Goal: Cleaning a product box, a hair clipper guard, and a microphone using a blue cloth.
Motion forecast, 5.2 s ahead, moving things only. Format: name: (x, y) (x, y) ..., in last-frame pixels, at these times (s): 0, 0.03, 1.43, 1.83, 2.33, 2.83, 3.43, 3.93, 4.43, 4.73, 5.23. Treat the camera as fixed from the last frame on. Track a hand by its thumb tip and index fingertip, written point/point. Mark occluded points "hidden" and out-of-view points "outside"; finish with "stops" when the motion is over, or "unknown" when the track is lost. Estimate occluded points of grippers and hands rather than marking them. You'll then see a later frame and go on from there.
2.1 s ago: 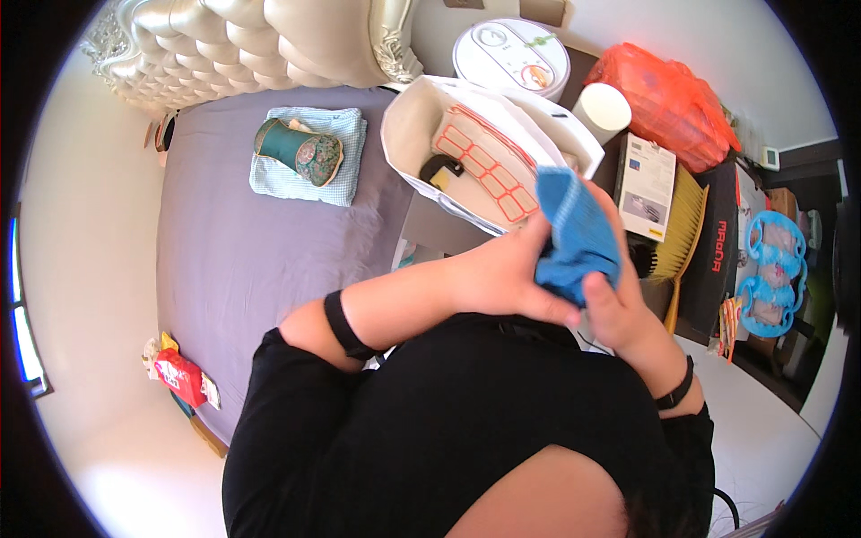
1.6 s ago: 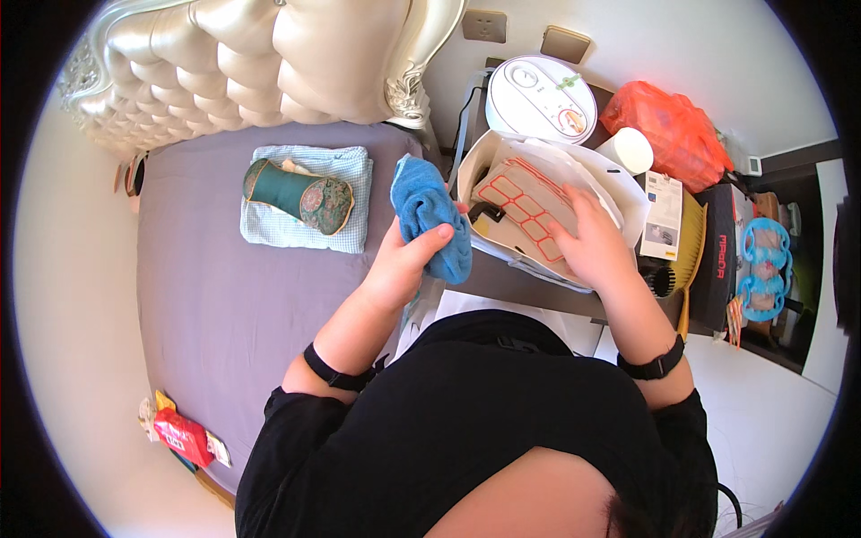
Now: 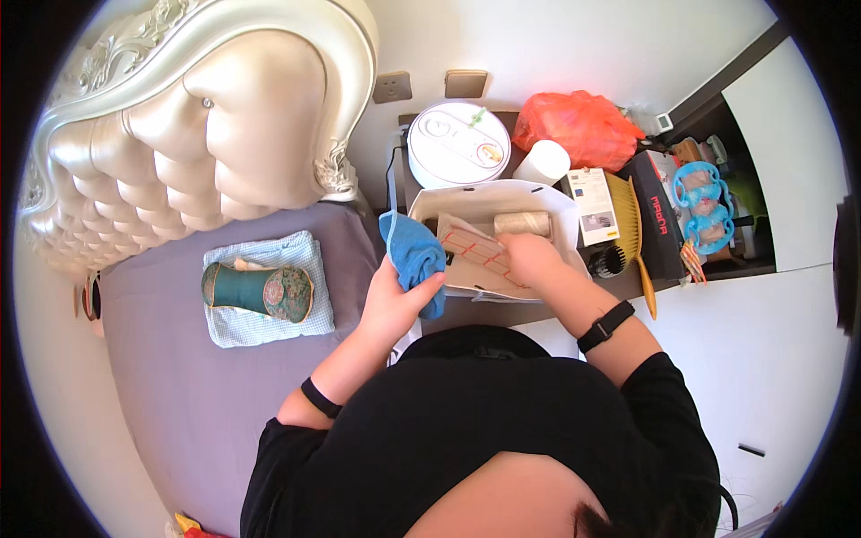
blue cloth: (414, 260) (414, 259) (417, 258) (416, 258) (415, 257) (417, 259) (411, 256) (412, 247) (397, 252) (396, 258) (393, 260)
stack of red-bordered label sheets and papers: (476, 253) (477, 253) (477, 138) (473, 137) stops
pink lint roller: (522, 226) (522, 226) (522, 226) (522, 226) (522, 226) (527, 230) (523, 220) (659, 301) (597, 220) (578, 214) (574, 211)
left hand: (440, 275)/(425, 248) (441, 276)/(424, 248) (445, 284)/(425, 253) (444, 283)/(426, 253) (443, 283)/(428, 252) (442, 284)/(427, 253) (439, 282)/(423, 252) (439, 269)/(422, 236) (420, 267)/(404, 238) (419, 272)/(400, 243) (419, 277)/(397, 246)
right hand: (513, 255)/(504, 240) (513, 257)/(505, 244) (494, 139)/(494, 137) (491, 133)/(509, 129) (536, 252)/(533, 251) (517, 270)/(518, 241) (570, 241)/(558, 232) (658, 330)/(651, 297) (588, 250)/(596, 232) (574, 245)/(575, 231) (579, 242)/(579, 233)

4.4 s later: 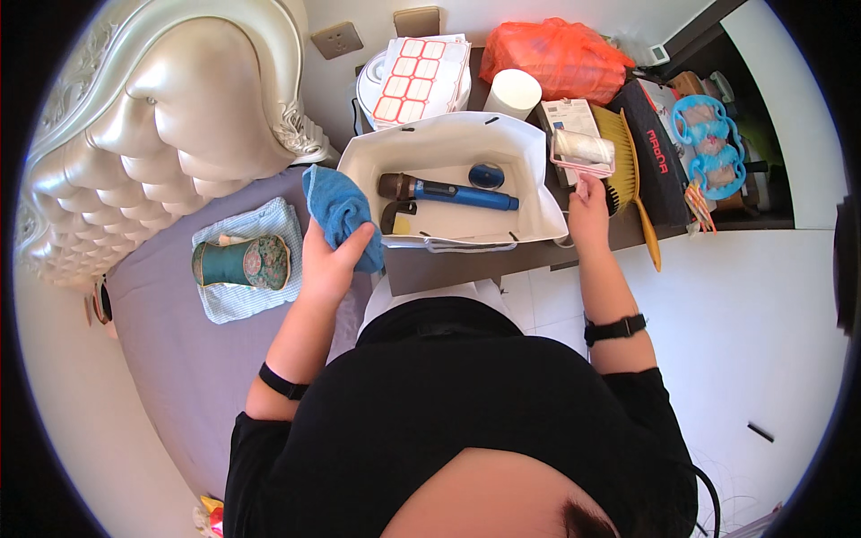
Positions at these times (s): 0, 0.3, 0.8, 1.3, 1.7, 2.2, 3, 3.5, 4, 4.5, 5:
blue cloth: (340, 213) (338, 219) (335, 222) (353, 220) (376, 246) (381, 244) (398, 234) (339, 366) (346, 484) (368, 489) (374, 479)
white paper bag: (452, 182) (452, 182) (452, 182) (452, 182) (452, 182) (450, 198) (451, 190) (365, 282) (305, 426) (338, 420) (349, 402)
pink lint roller: (583, 161) (562, 155) (554, 153) hidden hidden hidden hidden (542, 180) stops
blue microphone: (448, 192) (448, 192) (448, 192) (448, 192) (438, 190) (443, 177) (620, 217) (581, 219) (473, 210) (455, 193) (457, 201)
round metal lid with figurine knob: (486, 175) (486, 175) (486, 175) (486, 175) (486, 175) (485, 175) (483, 175) (409, 216) (306, 371) (362, 353) (368, 337)
black U-shaped plastic piece: (396, 214) (396, 214) (396, 214) (396, 214) (396, 214) hidden hidden (355, 318) (334, 440) (358, 444) (360, 427)
left hand: (364, 226)/(349, 197) (362, 232)/(344, 202) (363, 237)/(341, 206) (391, 249)/(366, 217) (398, 285)/(370, 235) (401, 280)/(371, 225) (398, 256)/(379, 236) (356, 363)/(331, 368) (349, 475)/(336, 483) (371, 479)/(356, 487) (373, 470)/(361, 479)
right hand: (575, 196)/(583, 176) (560, 191)/(560, 175) (564, 187)/(564, 178) (462, 221)/(462, 193) (453, 204)/(451, 182) (449, 198)/(442, 176) (602, 257)/(597, 227) (570, 245)/(561, 214) (459, 221)/(466, 192) (451, 208)/(456, 181) (457, 220)/(456, 176)

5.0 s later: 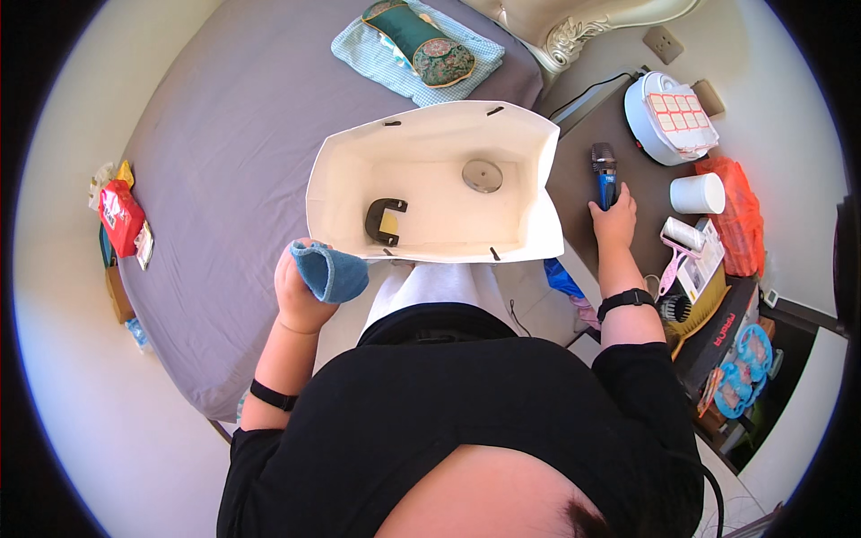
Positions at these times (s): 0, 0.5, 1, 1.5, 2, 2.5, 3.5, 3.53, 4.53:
blue cloth: (331, 272) (367, 282) (405, 310) (420, 301) (350, 280) (329, 278) (335, 264) (340, 257) (324, 205)
white paper bag: (435, 182) (455, 198) (483, 235) (490, 242) (430, 191) (421, 189) (393, 193) (392, 185) (394, 151)
round metal lid with figurine knob: (482, 175) (489, 179) (534, 174) (577, 171) (617, 170) (575, 185) hidden hidden hidden
black U-shaped plastic piece: (383, 219) (390, 221) (420, 239) (426, 239) (385, 230) (376, 228) (346, 188) (345, 181) (511, 160)
left hand: (340, 264)/(325, 256) (369, 269)/(356, 264) (402, 293)/(396, 287) (412, 288)/(404, 284) (361, 274)/(346, 269) (342, 270)/(322, 262) (330, 245)/(324, 234) (333, 243)/(327, 232) (323, 200)/(316, 188)
right hand: (594, 205)/(626, 184) (560, 210)/(559, 191) (522, 224)/(515, 213) (534, 212)/(528, 207) (641, 202)/(661, 171) (584, 199)/(601, 189) (601, 195)/(608, 173) (564, 202)/(564, 176) (526, 158)/(530, 151)

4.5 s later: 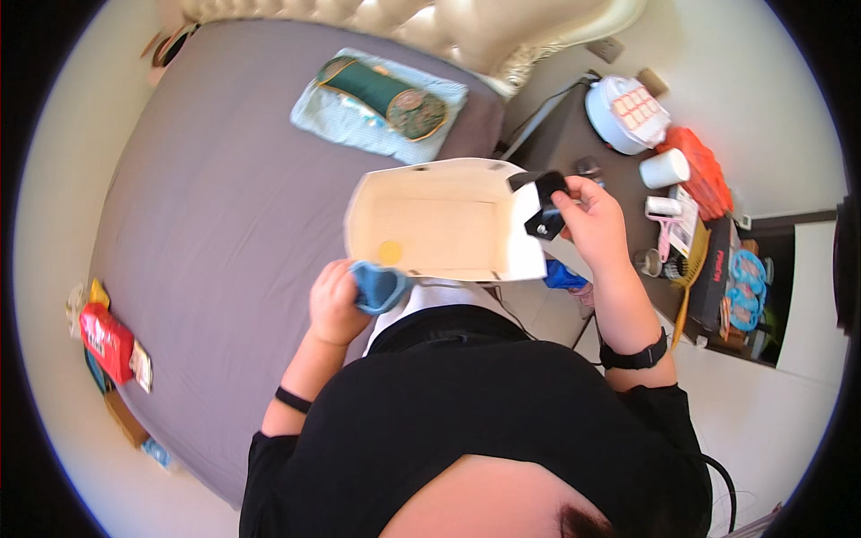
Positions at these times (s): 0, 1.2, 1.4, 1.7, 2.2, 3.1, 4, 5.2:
blue cloth: (378, 288) (417, 258) (391, 286) (320, 382) (290, 470) (299, 431) (593, 297) (555, 338)
white paper bag: (444, 219) (462, 174) (431, 206) (313, 323) (254, 415) (255, 428) stops
black U-shaped plastic piece: (542, 202) (622, 196) stops
left hand: (374, 283)/(366, 274) (419, 256)/(406, 253) (403, 291)/(375, 292) (323, 389)/(302, 389) (300, 463)/(278, 470) (319, 437)/(299, 428) (574, 302)/(588, 277) (569, 227)/(576, 224)
right hand: (555, 197)/(552, 189) (628, 175)/(634, 173) (583, 157)/(579, 143) (404, 245)/(405, 235) (295, 336)/(302, 337) (312, 385)/(293, 362) (587, 310)/(587, 286) (553, 342)/(555, 340)

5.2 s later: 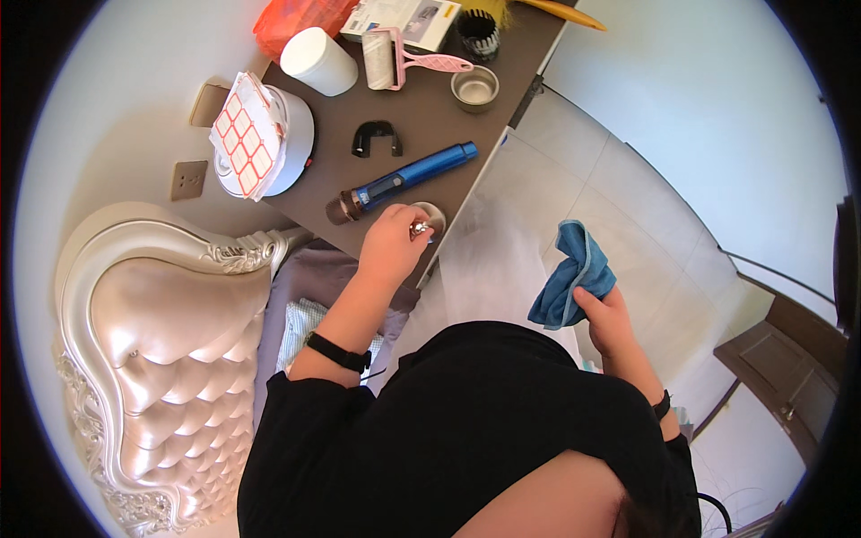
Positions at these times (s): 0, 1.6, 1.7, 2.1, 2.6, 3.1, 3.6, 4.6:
blue cloth: (573, 276) (517, 422) (517, 422) (509, 433) (508, 431) (512, 429) (502, 418) (504, 421)
round metal lid with figurine knob: (425, 222) (492, 422) (492, 423) (485, 433) (489, 415) (489, 426) (490, 393) (492, 409)
left hand: (429, 233)/(425, 222) (484, 435)/(504, 408) (483, 436)/(503, 409) (477, 444)/(497, 423) (484, 431)/(494, 403) (477, 448)/(506, 406) (481, 376)/(512, 374) (484, 424)/(498, 388)
right hand: (576, 289)/(575, 266) (515, 428)/(517, 419) (513, 430)/(514, 420) (505, 438)/(505, 431) (502, 440)/(500, 433) (502, 439)/(501, 429) (496, 427)/(498, 411) (495, 429)/(502, 412)

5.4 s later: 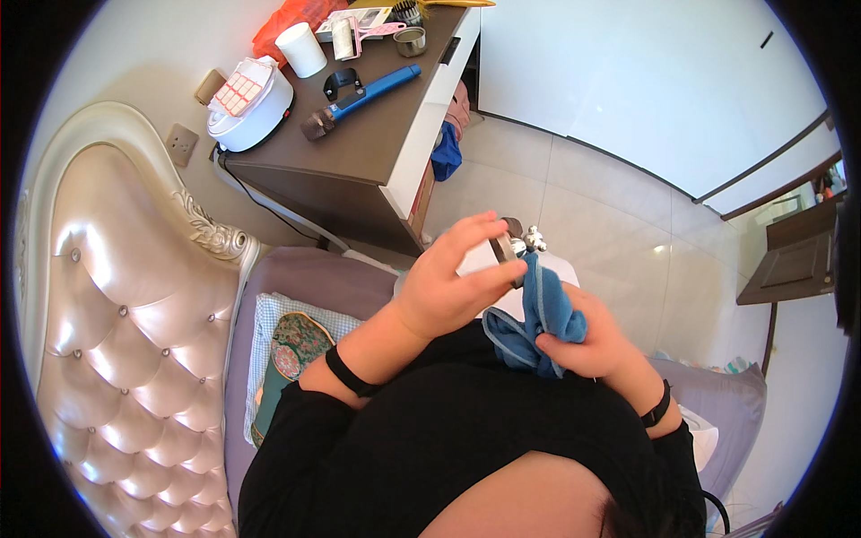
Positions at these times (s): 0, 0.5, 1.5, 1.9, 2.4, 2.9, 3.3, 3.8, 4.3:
blue cloth: (538, 316) (538, 294) (568, 318) (547, 341) (542, 288) (528, 315) (537, 316) (516, 334) (495, 374)
round metal lid with figurine knob: (511, 252) (500, 250) (542, 285) (533, 280) (518, 289) (510, 292) (508, 298) (514, 295) (482, 311)
left hand: (496, 275)/(525, 272) (476, 251)/(496, 215) (539, 338)/(544, 238) (544, 339)/(547, 242) (537, 314)/(534, 245) (528, 333)/(526, 261) (523, 330)/(518, 261) (513, 320)/(521, 263) (489, 338)/(474, 275)
right hand: (543, 347)/(529, 301) (538, 323)/(534, 277) (570, 289)/(557, 262) (550, 292)/(540, 269) (544, 319)/(535, 272) (540, 359)/(515, 324) (544, 343)/(528, 290) (527, 359)/(506, 312) (516, 393)/(488, 354)

